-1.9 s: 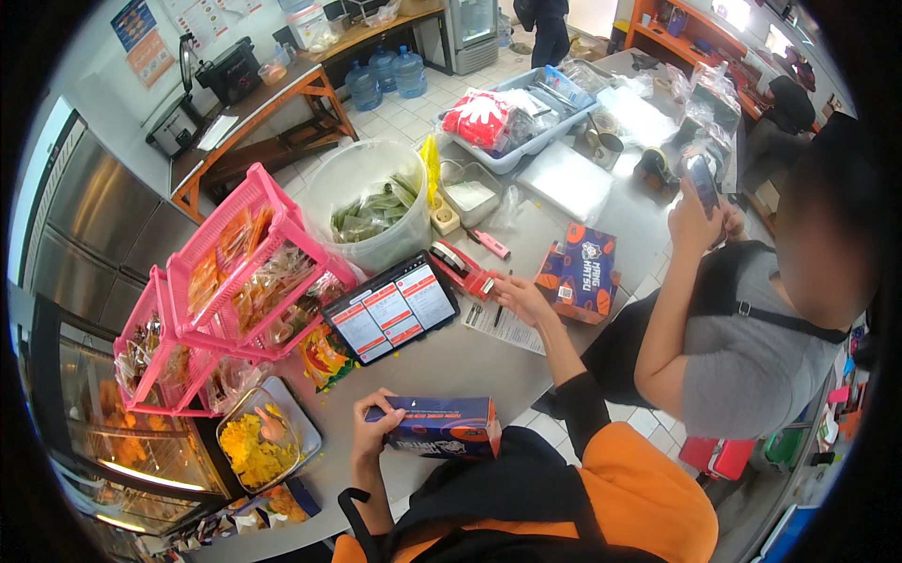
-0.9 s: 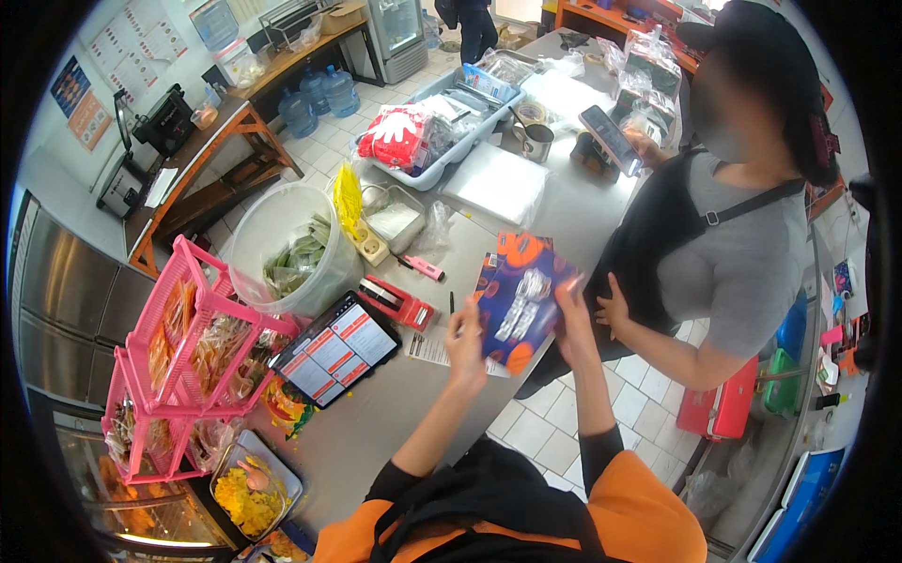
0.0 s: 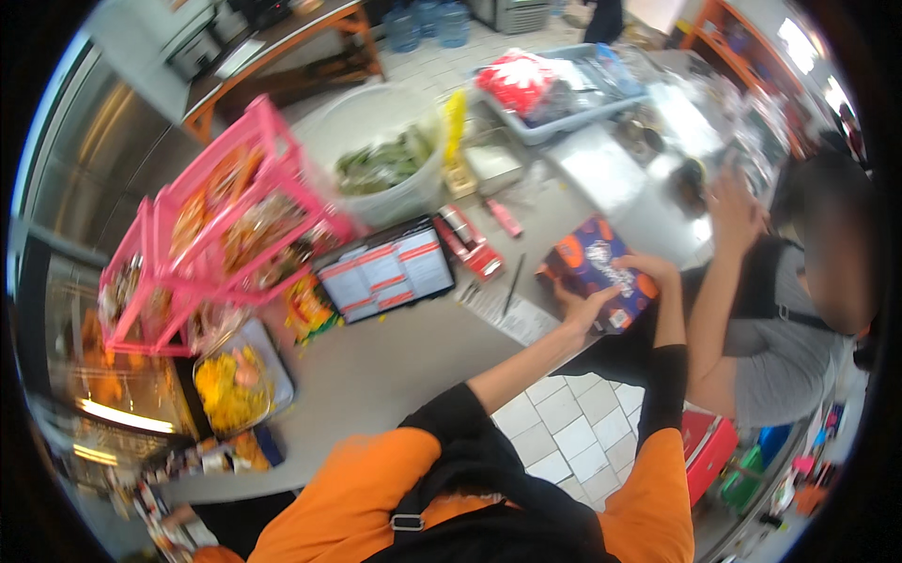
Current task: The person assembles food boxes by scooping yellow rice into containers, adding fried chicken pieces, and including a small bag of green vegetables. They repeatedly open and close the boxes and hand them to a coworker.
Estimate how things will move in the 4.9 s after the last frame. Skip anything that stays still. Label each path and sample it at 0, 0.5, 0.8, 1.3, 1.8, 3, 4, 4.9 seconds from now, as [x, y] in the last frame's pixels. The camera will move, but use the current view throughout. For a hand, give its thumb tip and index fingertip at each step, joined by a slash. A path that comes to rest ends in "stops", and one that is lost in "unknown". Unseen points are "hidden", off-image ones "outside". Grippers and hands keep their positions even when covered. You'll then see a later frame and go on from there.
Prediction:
blue and orange food box: [603, 274] [614, 253] stops
blue and orange food box: [252, 450] [252, 450] [251, 457] [302, 454] [319, 449] [331, 446] [298, 440] [374, 442]
pink plastic scoop: [245, 373] [245, 373] [245, 373] [245, 373] [270, 361] [248, 370] [251, 378] [251, 378]
left hand: [615, 285]/[572, 282] [423, 390]/[431, 381] [270, 466]/[284, 476] [252, 456]/[234, 454] [242, 452]/[266, 439] [292, 459]/[283, 437] [270, 450]/[269, 430] [328, 440]/[320, 424]
right hand: [615, 262]/[608, 260] [473, 333]/[476, 329] [246, 450]/[228, 443] [255, 406]/[251, 402] [263, 351]/[262, 350] [235, 394]/[245, 396] [234, 416]/[234, 410] [391, 478]/[381, 451]

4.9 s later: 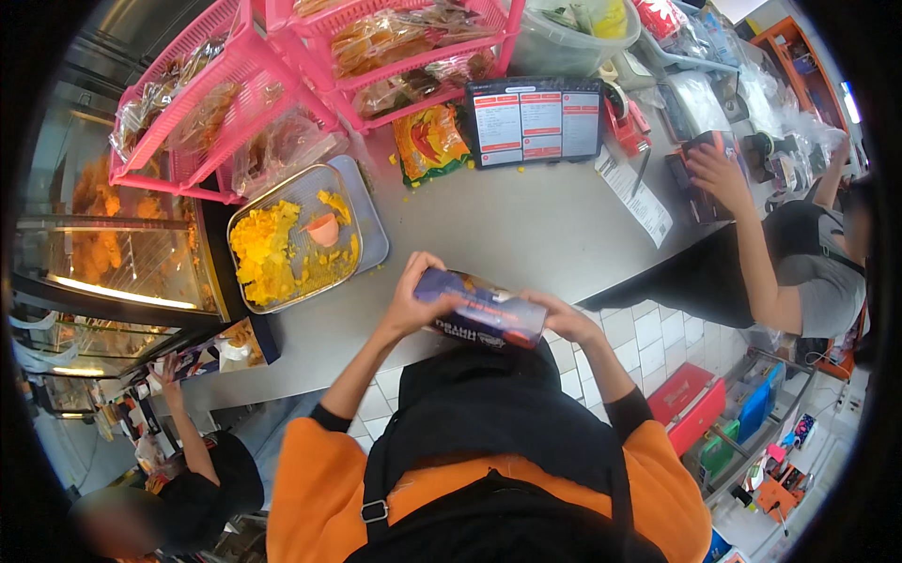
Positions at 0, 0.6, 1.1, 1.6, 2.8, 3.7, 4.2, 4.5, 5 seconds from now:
blue and orange food box: [482, 311] [533, 294] [617, 235] [664, 210] [749, 168] [735, 185] [723, 199] stops
blue and orange food box: [244, 345] [244, 345] [244, 345] [244, 345] [244, 345] [244, 345] [246, 342] [274, 351] [265, 359]
pink plastic scoop: [323, 229] [323, 229] [323, 229] [323, 229] [323, 229] [323, 229] [323, 229] [337, 219] [286, 252]
left hand: [463, 296]/[444, 278] [482, 250]/[461, 257] [538, 227]/[530, 225] [568, 224]/[559, 202] [600, 152]/[597, 146] [451, 388]/[434, 382] [267, 352]/[248, 358] [305, 369]/[286, 383] [298, 299]/[318, 281]
right hand: [534, 347]/[505, 319] [559, 250]/[555, 256] [591, 202]/[592, 205] [637, 153]/[631, 157] [762, 211]/[758, 201] [578, 336]/[556, 313] [340, 216]/[333, 210] [334, 207]/[323, 214] [303, 273]/[302, 260]

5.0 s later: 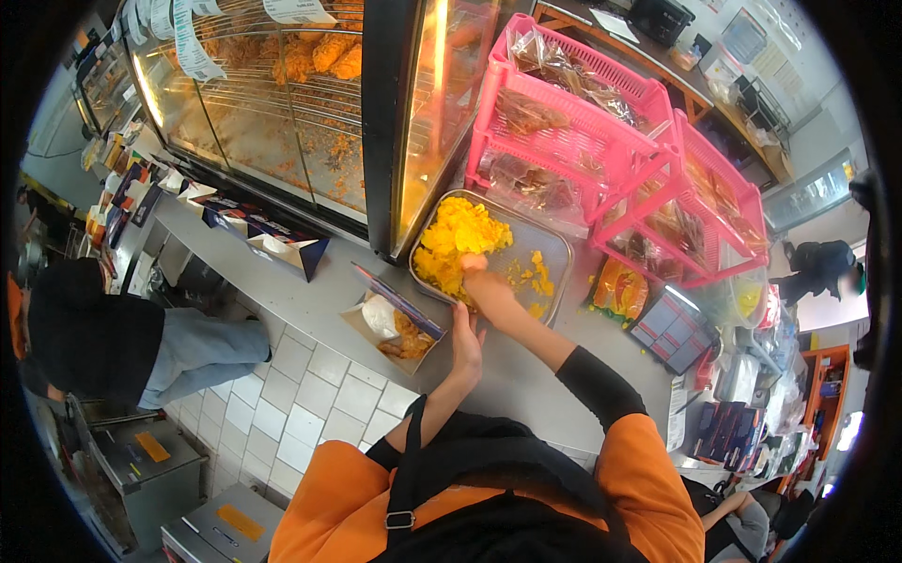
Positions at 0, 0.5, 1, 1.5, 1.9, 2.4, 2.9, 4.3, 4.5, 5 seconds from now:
blue and orange food box: [397, 325] [397, 325] [397, 325] [397, 325] [391, 322] [400, 330] [404, 334] [606, 407] stops
pink plastic scoop: [474, 263] [472, 302] [484, 286] [481, 295] [496, 311] [405, 334] [448, 337] [516, 254] stops
left hand: [458, 306]/[464, 304] [456, 317]/[495, 309] [448, 323]/[471, 313] [439, 306]/[448, 303] [365, 333]/[361, 327] [382, 359]/[369, 343] [390, 363]/[374, 347] [539, 383]/[540, 366] [542, 370]/[543, 364] [551, 356]/[554, 358]
right hand: [468, 289]/[471, 279] [491, 321]/[488, 313] [499, 301]/[488, 292] [505, 304]/[500, 300] [517, 317]/[515, 327] [437, 359]/[416, 345] [479, 367]/[469, 359] [615, 418]/[615, 410] [605, 427]/[606, 419] [676, 468]/[674, 461]

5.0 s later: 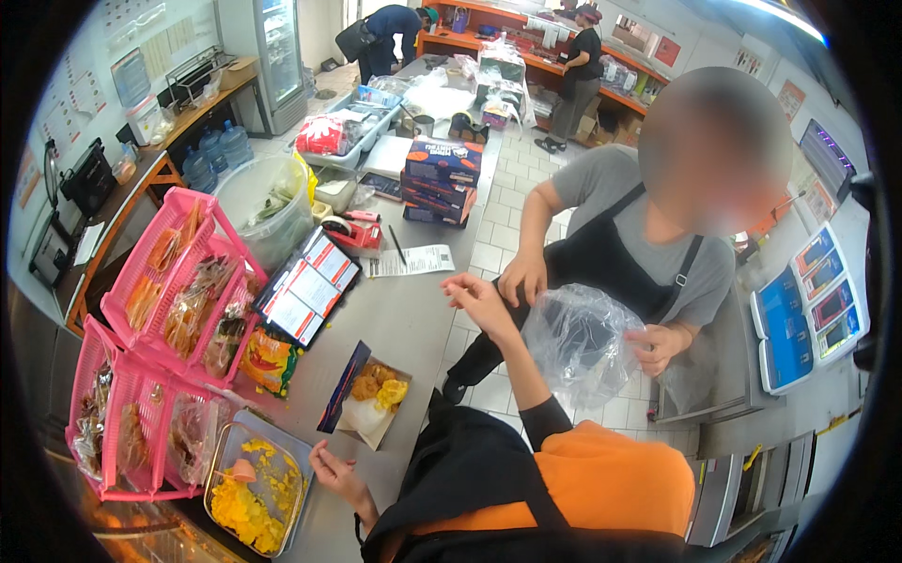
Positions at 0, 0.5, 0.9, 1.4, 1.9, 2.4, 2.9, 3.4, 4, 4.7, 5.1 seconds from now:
blue and orange food box: [366, 396] [366, 396] [366, 396] [366, 396] [366, 396] [366, 396] [359, 393] [349, 390] [348, 392] [372, 388] [395, 395]
small bag of brown sauce: hidden hidden hidden [104, 396] [301, 418] [318, 403] [333, 388] [333, 388] [333, 388] hidden hidden
small bag of green vegetables: hidden hidden hidden hidden hidden hidden [271, 216] [253, 199] [344, 375] hidden hidden
left hand: [320, 452]/[325, 444] [279, 479]/[283, 472] [208, 434]/[209, 431] [108, 400]/[97, 411] [290, 416]/[288, 411] [340, 396]/[322, 373] [338, 401]/[314, 373] [336, 412]/[314, 416] [351, 396]/[301, 408] [332, 384]/[332, 402] [351, 393]/[344, 415]
right hand: [447, 286]/[440, 287] [328, 196]/[324, 197] [281, 226]/[271, 213] [280, 216]/[291, 216] [284, 212]/[289, 211] [283, 216]/[282, 215] [284, 221]/[278, 219] [262, 206]/[255, 195] [411, 426]/[380, 417] [363, 329]/[375, 337] [370, 340]/[378, 341]

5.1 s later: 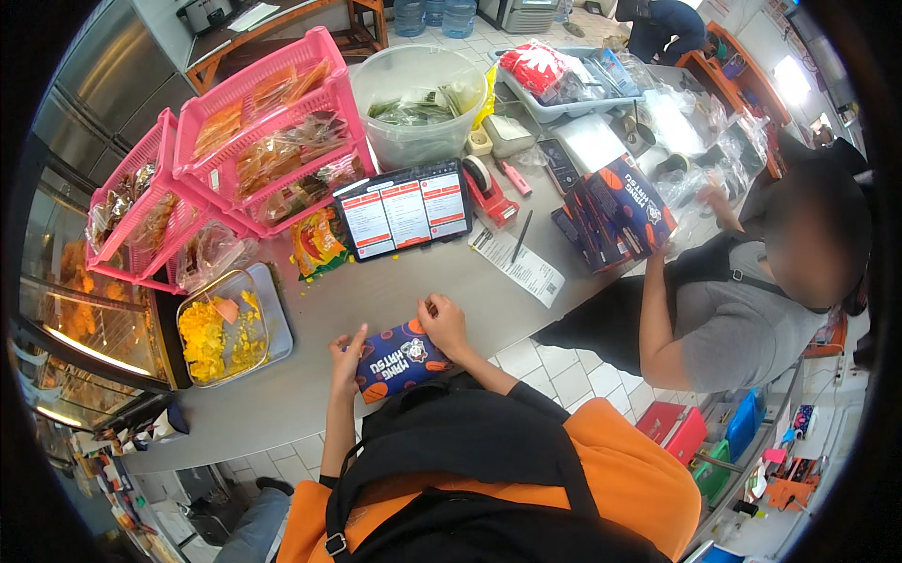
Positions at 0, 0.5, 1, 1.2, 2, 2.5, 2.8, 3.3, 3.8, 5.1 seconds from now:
blue and orange food box: [400, 359] [433, 339] [436, 345] [442, 340] [505, 291] [614, 203] stops
left hand: [365, 328]/[347, 334] [403, 321]/[378, 305] [416, 323]/[397, 294] [421, 318]/[407, 288] [393, 261]/[398, 251] [349, 300]/[361, 293] [364, 306]/[371, 301] [358, 320]/[357, 311] [274, 390]/[301, 392] [309, 446]/[313, 447]
right hand: [421, 301]/[428, 305] [487, 238]/[494, 234] [519, 223]/[517, 227] [497, 249]/[500, 256] [554, 265]/[562, 241] [655, 213]/[663, 220] [699, 268]/[716, 270] [737, 245]/[734, 241] [433, 212]/[437, 197] [358, 454]/[377, 451]

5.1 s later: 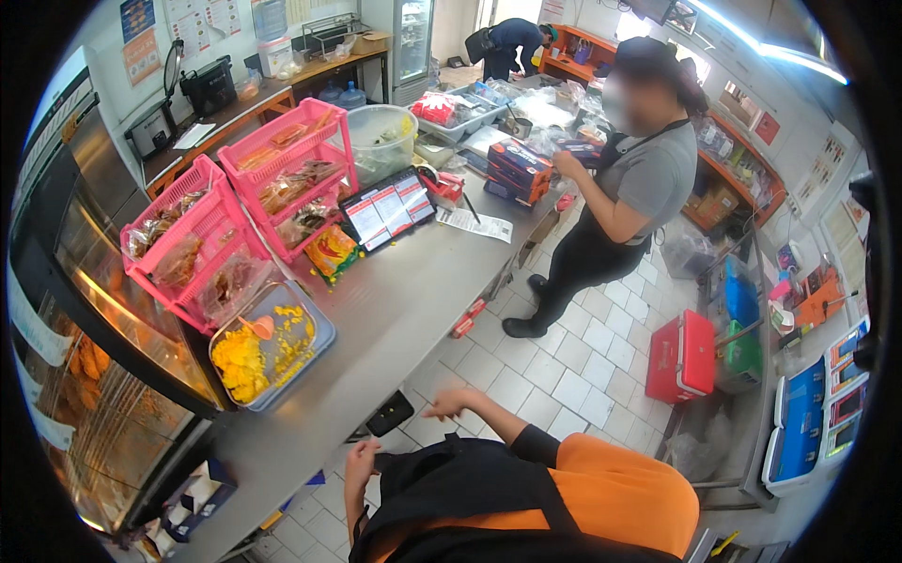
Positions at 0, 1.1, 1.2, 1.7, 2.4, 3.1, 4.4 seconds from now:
left hand: [373, 442]/[376, 447] [481, 440]/[472, 433] [483, 431]/[476, 425] [481, 394]/[476, 391] [502, 366]/[498, 367] [492, 377]/[487, 383] [162, 561]/outside
right hand: [424, 414]/[439, 413] [426, 465]/[426, 467] [423, 457]/[427, 461] [410, 368]/[413, 383] [484, 364]/[482, 371] [512, 459]/[511, 453] [122, 543]/[120, 541]

